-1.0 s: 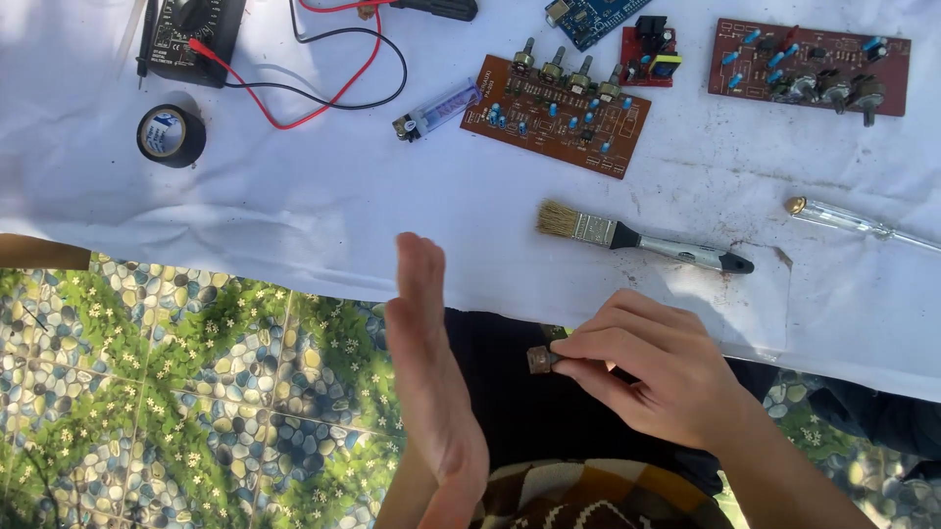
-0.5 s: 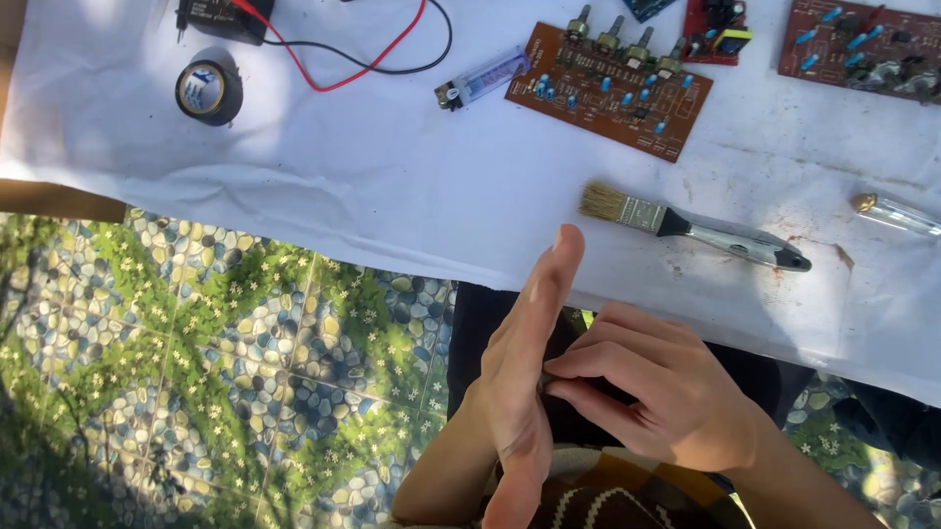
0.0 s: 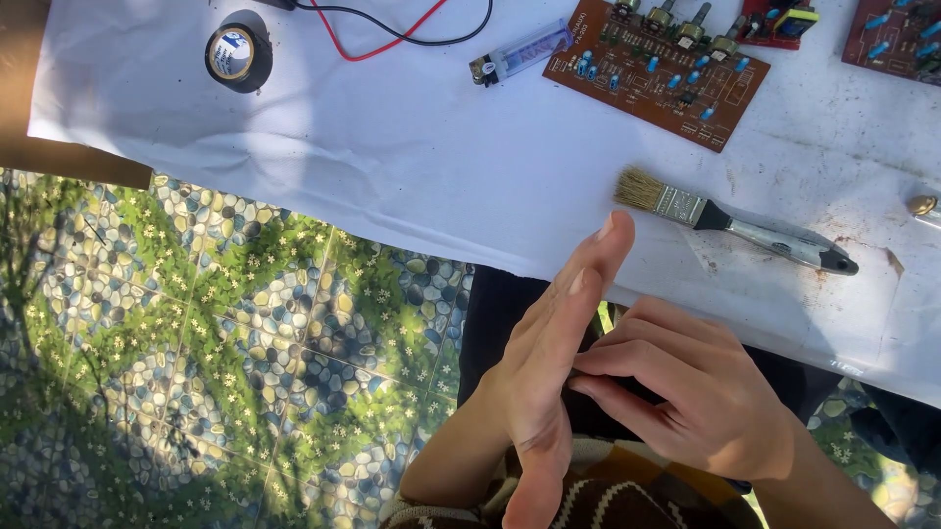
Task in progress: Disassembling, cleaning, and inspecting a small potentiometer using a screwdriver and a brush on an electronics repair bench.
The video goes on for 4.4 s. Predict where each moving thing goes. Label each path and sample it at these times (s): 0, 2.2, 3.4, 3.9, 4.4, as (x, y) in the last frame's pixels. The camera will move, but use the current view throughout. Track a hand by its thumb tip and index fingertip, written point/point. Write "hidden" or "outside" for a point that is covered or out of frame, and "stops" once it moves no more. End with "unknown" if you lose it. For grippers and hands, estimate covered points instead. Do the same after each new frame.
small metal potentiometer: hidden (823, 280) (679, 206) (742, 416) (841, 410)
left hand: outside/(591, 274) (544, 451)/(530, 376) (528, 418)/(515, 380) unknown
right hand: (573, 374)/(581, 369) (844, 294)/(848, 282) (699, 207)/(698, 187) (740, 427)/(739, 410) (842, 415)/(845, 417)

